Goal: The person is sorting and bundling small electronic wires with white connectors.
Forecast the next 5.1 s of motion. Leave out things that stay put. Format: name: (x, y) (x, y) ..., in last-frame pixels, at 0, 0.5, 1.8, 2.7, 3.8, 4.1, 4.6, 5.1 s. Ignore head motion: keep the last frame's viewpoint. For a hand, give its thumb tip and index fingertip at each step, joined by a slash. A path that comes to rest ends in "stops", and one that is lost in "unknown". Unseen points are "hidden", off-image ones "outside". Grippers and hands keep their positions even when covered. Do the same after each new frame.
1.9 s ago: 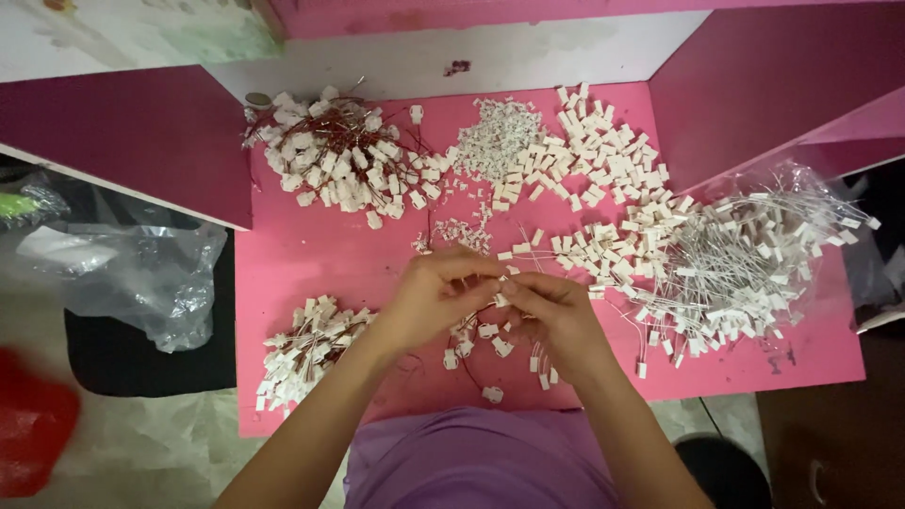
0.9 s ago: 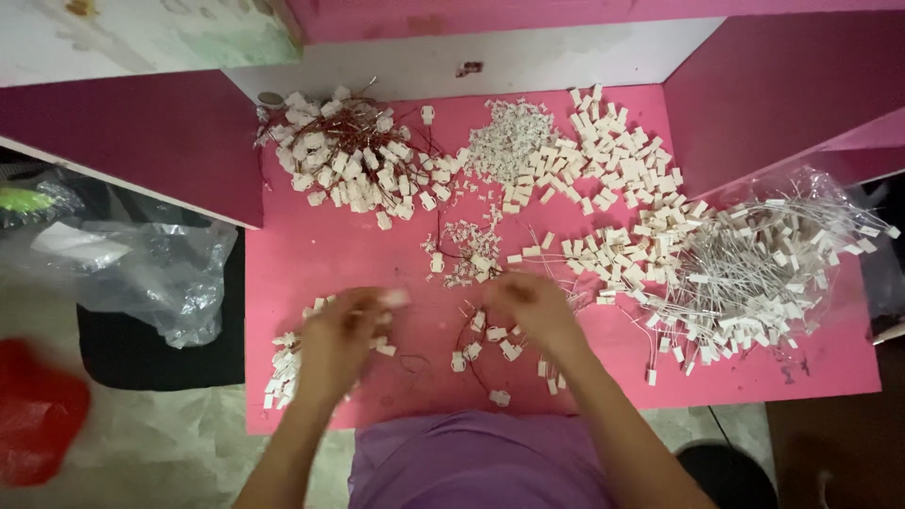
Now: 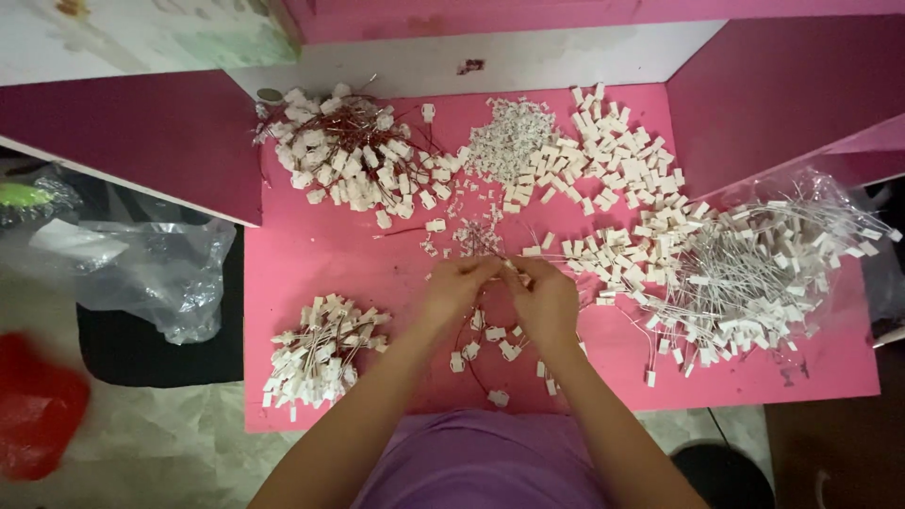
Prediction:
wire assembly with white connectors: (509, 267) (520, 279) (513, 296) (525, 288) (454, 281) (480, 281) (519, 266) (529, 281)
left hand: (493, 261)/(501, 263) (505, 260)/(514, 267) (513, 254)/(516, 245) (518, 302)/(518, 291) (445, 289)/(455, 291) (468, 294)/(474, 294) (490, 296)/(499, 296) (499, 308)/(504, 312)
right hand: (503, 270)/(509, 259) (531, 270)/(519, 266) (525, 322)/(534, 298) (547, 294)/(540, 279) (508, 215)/(515, 205) (509, 208)/(510, 195) (537, 269)/(525, 240) (545, 288)/(540, 259)

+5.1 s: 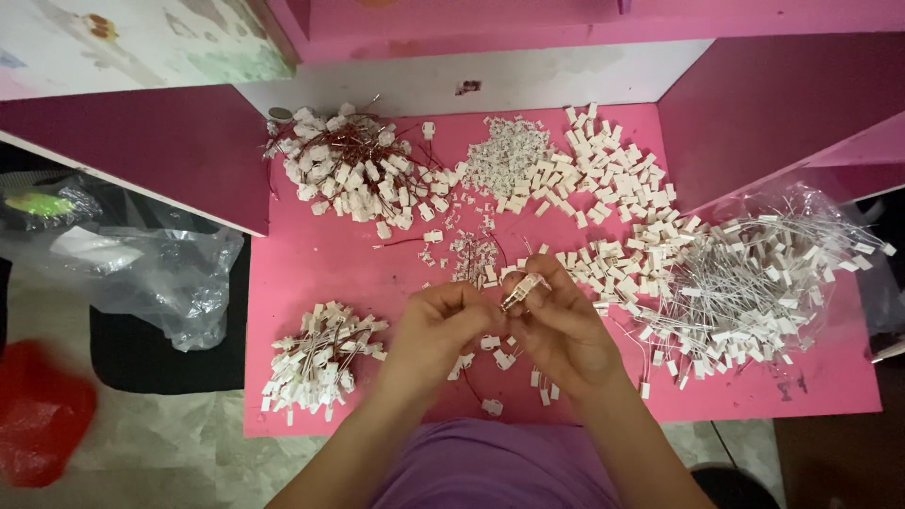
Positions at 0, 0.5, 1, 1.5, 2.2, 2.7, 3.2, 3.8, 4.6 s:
wire assembly with white connectors: (520, 290) (515, 296) (511, 300) (511, 303) (558, 306) (525, 316) (508, 317) (509, 326) (517, 333)
left hand: (492, 316)/(496, 320) (483, 315)/(481, 324) (491, 315)/(495, 324) (483, 315)/(487, 318) (444, 286)/(452, 281) (445, 282)/(447, 277) (501, 303)/(507, 297) (501, 329)/(507, 312) (505, 347)/(509, 321)
right hand: (536, 296)/(531, 269) (521, 304)/(520, 282) (518, 309)/(522, 288) (508, 315)/(515, 293) (568, 304)/(565, 291) (530, 311)/(524, 307) (510, 316)/(500, 312) (526, 321)/(513, 317) (537, 323)/(529, 324)

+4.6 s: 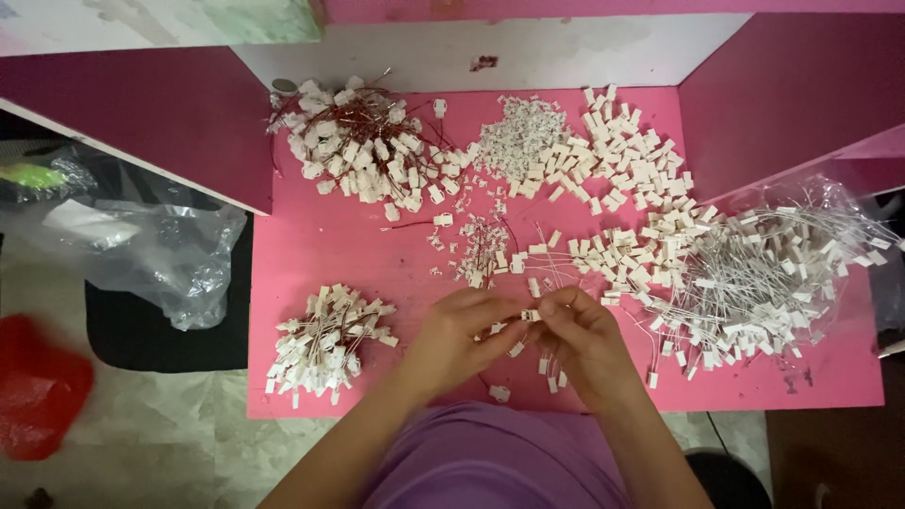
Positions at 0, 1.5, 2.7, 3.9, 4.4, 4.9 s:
wire assembly with white connectors: (530, 315) (513, 308) hidden hidden hidden hidden
red and white wires with white connectors: hidden hidden (554, 362) (545, 339) (538, 309) (574, 320)
left hand: (520, 329)/(524, 303) (487, 318)/(499, 299) (521, 317)/(522, 308) (542, 328)/(549, 330) (534, 276)/(545, 278) (554, 328)/(564, 341)
right hand: (550, 306)/(541, 307) (531, 302)/(525, 307) (562, 339)/(553, 350) (539, 347)/(533, 352) (561, 334)/(548, 318) (598, 299)/(588, 308)

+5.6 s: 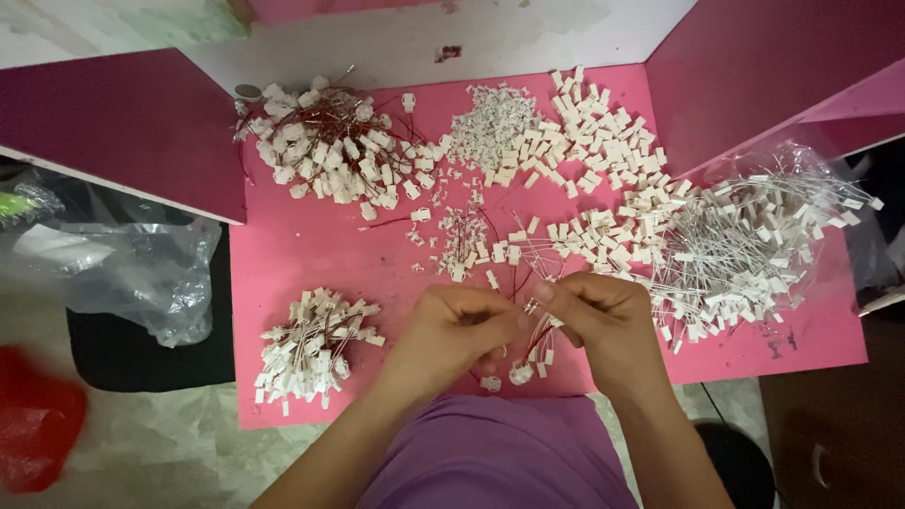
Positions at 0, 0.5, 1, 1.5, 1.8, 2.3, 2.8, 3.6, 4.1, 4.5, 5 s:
red and white wires with white connectors: (534, 311) (539, 304) (538, 314) (536, 314) (524, 306) (517, 308) (505, 309) (482, 319) (471, 313) (448, 315) (440, 321)
left hand: (514, 322)/(522, 331) (503, 326)/(505, 333) (508, 331)/(508, 337) (505, 331)/(501, 335) (505, 321)/(500, 330) (500, 316)/(493, 327) (496, 320)/(484, 321) (435, 243)/(422, 242) (427, 265)/(425, 262) (431, 327)/(438, 302) (424, 334)/(425, 309)
right hand: (543, 291)/(542, 309) (564, 294)/(544, 292) (561, 300)/(543, 301) (559, 300)/(541, 302) (538, 299)/(526, 292) (522, 305)/(508, 301) (505, 311)/(496, 300) (506, 306)/(496, 311) (489, 308)/(478, 306) (470, 311)/(462, 306) (466, 314)/(457, 312)

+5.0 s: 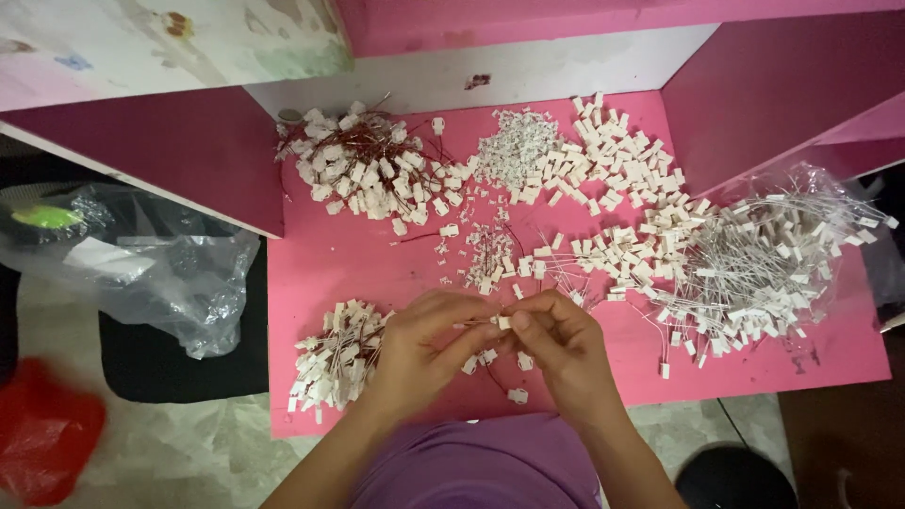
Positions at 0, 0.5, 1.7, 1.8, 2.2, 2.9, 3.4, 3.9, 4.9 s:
red wire with white connector: hidden hidden (487, 286) (487, 289) (470, 312) (474, 318) (459, 331) (441, 337) (461, 371)
left hand: (490, 333)/(492, 309) (487, 343)/(492, 327) (461, 304)/(459, 297) (475, 296)/(474, 290) (475, 265)/(488, 265) (471, 271)/(493, 268) (477, 285)/(483, 288) (461, 308)/(461, 313) (491, 322)/(489, 332)
right hand: (523, 317)/(513, 314) (518, 324)/(511, 321) (484, 285)/(498, 291) (486, 295)/(494, 299) (475, 330)/(483, 327) (473, 339)/(486, 338) (490, 341)/(474, 323) (499, 278)/(504, 260) (542, 290)/(528, 268)

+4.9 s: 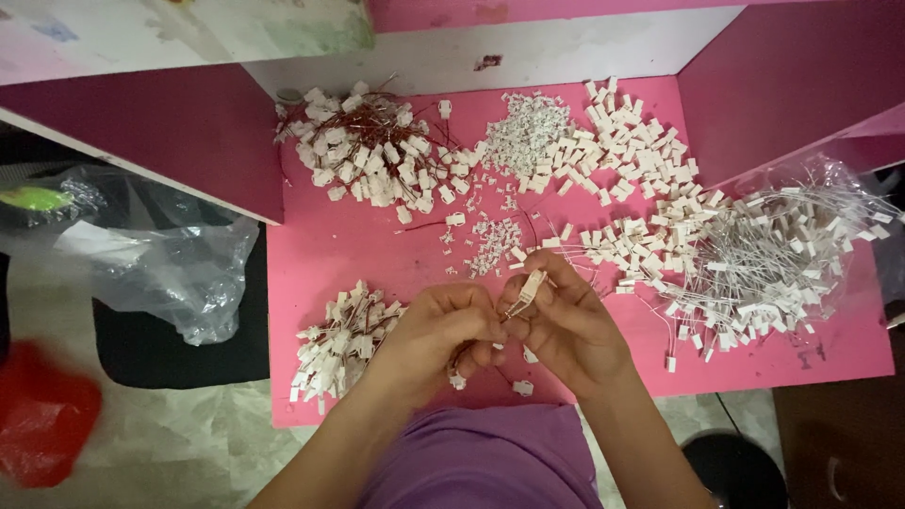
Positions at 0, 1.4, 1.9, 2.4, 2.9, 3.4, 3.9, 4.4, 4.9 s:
red wire with white connector: (460, 373) (444, 368) (442, 370) (483, 348) (480, 351) (472, 375) hidden hidden hidden
white rectangular connector housing: (533, 286) (509, 302) (508, 323) (524, 321) (505, 306) (513, 318) (515, 305) (511, 312) (509, 319)
left hand: (491, 323)/(490, 333) (485, 322)/(474, 334) (476, 324)/(479, 326) (460, 269)/(451, 268) (493, 291)/(500, 276) (505, 316)/(511, 293) (504, 321)/(510, 285) (497, 327)/(496, 307) (500, 336)/(508, 308)
right hand: (545, 290)/(531, 267) (512, 308)/(508, 293) (516, 325)/(511, 307) (529, 320)/(517, 314) (514, 291)/(500, 292) (521, 306)/(506, 297) (535, 300)/(527, 282) (531, 310)/(519, 299) (526, 313)/(527, 315)

